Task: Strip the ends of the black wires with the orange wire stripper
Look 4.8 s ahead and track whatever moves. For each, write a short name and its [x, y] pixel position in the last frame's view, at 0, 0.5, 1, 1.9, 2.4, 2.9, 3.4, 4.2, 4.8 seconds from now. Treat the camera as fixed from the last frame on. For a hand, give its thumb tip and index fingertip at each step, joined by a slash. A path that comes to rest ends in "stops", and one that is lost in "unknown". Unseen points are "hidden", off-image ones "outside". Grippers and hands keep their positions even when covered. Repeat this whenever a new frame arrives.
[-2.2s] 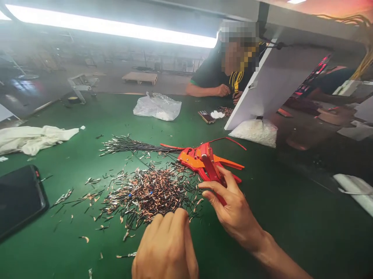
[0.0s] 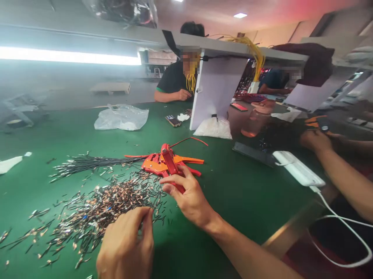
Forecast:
orange and red wire stripper: [172, 167] [163, 176] [153, 195] [151, 211] [152, 215] [155, 212] [154, 206] [161, 216] [161, 219]
thin black wire: hidden hidden hidden hidden hidden hidden hidden [106, 228] outside
left hand: [145, 214]/[149, 214] [132, 218]/[140, 216] [84, 228]/[91, 219] [122, 226]/[133, 222] [127, 232]/[139, 225] [131, 229]/[142, 229] [108, 228]/[117, 217] [95, 231]/[107, 234] [99, 231]/[111, 231]
right hand: [162, 186]/[159, 184] [161, 197]/[163, 195] [160, 227]/[145, 200] [165, 219]/[144, 242] [156, 223]/[148, 256] [159, 207]/[155, 251] [156, 227]/[144, 232] [169, 236]/[156, 246] [167, 243]/[159, 251]

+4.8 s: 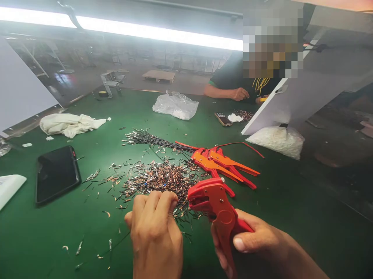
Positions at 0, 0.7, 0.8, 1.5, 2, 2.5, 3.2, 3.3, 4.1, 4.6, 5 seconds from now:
orange and red wire stripper: [224, 217] [220, 220] [220, 219] [220, 215] [221, 210] [224, 210] [226, 220] [226, 220] [209, 210] [216, 210] [235, 188]
thin black wire: [121, 241] [122, 237] [123, 237] [122, 236] [183, 203] [184, 203] [182, 204] [181, 203] hidden hidden hidden
left hand: [170, 201]/[180, 206] [170, 202]/[181, 209] [170, 202]/[180, 208] [167, 201]/[177, 208] [173, 206]/[181, 212] [176, 206]/[182, 210] [176, 209]/[183, 212] [176, 210]/[182, 212] [160, 207]/[168, 211] [167, 202]/[173, 202] [174, 206]/[180, 203]
right hand: [240, 248]/[219, 248] [231, 253]/[220, 250] [232, 250]/[218, 245] [230, 249]/[225, 250] [230, 237]/[226, 244] [240, 236]/[225, 248] [234, 258]/[227, 268] [234, 249]/[228, 263] [213, 226]/[208, 241] [227, 240]/[208, 243] [227, 209]/[218, 195]

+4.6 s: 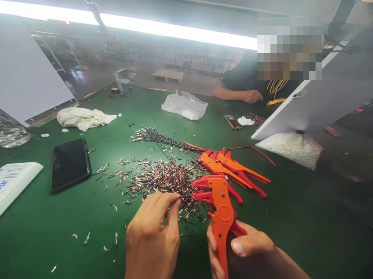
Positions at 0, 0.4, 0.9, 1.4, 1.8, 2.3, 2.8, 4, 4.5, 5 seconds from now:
orange and red wire stripper: [224, 215] [246, 194] [244, 212] [238, 218] [235, 219] [226, 219] [227, 226] [217, 208] stops
thin black wire: hidden hidden hidden hidden [192, 198] [188, 202] [187, 202] [209, 217] [216, 222] [211, 213]
left hand: [175, 202]/[180, 201] [181, 206]/[187, 204] [180, 202]/[184, 200] [181, 206]/[188, 202] [182, 207]/[188, 200] [183, 207]/[189, 214] [180, 206]/[184, 209] [198, 224]/[203, 237] [199, 231]/[211, 241] [198, 219]/[206, 222]
right hand: [235, 247]/[214, 248] [237, 214]/[227, 199] [253, 248]/[221, 232] [249, 252]/[225, 251] [242, 246]/[230, 254] [231, 244]/[236, 266] [241, 262]/[220, 270] [224, 223]/[214, 221] [226, 219]/[220, 224] [240, 195]/[234, 195]

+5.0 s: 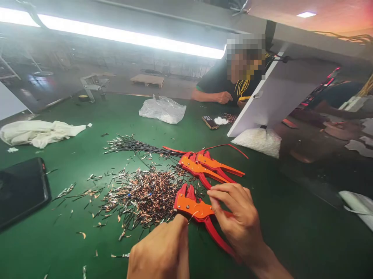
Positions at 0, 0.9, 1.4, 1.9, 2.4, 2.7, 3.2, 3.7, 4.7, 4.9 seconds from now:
orange and red wire stripper: [202, 212] [202, 212] [202, 212] [202, 212] [202, 212] [202, 212] [202, 212] [202, 212] [208, 196] [204, 188]
thin black wire: [190, 219] [192, 220] [192, 222] [192, 219] [188, 217] [177, 218] outside outside [79, 268] hidden
left hand: [176, 228]/[185, 229] [180, 223]/[188, 225] [181, 227]/[190, 232] [180, 223]/[188, 228] [176, 223]/[183, 227] [166, 224]/[172, 229] [165, 235]/[174, 242] [148, 203]/[153, 207] [153, 203]/[158, 195] [153, 198]/[155, 191]
right hand: [216, 195]/[210, 196] [206, 216]/[201, 222] [204, 218]/[195, 224] [205, 214]/[199, 218] [202, 214]/[196, 210] [201, 208]/[195, 205] [215, 236]/[212, 210] [224, 245]/[226, 212] [219, 233]/[195, 221] [213, 237]/[190, 215]

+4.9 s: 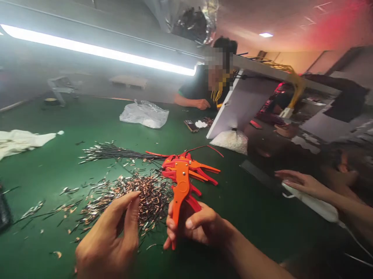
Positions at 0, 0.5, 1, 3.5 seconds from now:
orange and red wire stripper: [182, 188] [181, 187] [181, 186] [188, 200]
left hand: [137, 203]/[138, 196] [142, 201]/[141, 196] [148, 204]/[145, 199] [137, 208]/[137, 205]
right hand: [191, 229]/[172, 214] [192, 222]/[175, 211] [191, 220]/[175, 211] [195, 217]/[191, 220]

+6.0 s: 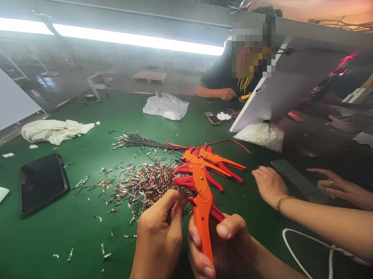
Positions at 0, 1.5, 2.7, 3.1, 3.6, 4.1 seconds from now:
orange and red wire stripper: [204, 203] [196, 197] [212, 205] [216, 208] [214, 212] hidden
thin black wire: [190, 195] [181, 194] hidden [103, 229] [97, 224] [101, 220]
left hand: [181, 201]/[188, 207] [174, 205]/[184, 207] [152, 195]/[158, 192] [156, 195]/[161, 192] [159, 197]/[162, 194] [160, 197]/[166, 198]
right hand: [248, 173]/[245, 171] [217, 194]/[211, 200] [234, 197]/[228, 201] [248, 176]/[255, 184] [250, 178]/[253, 184] unknown

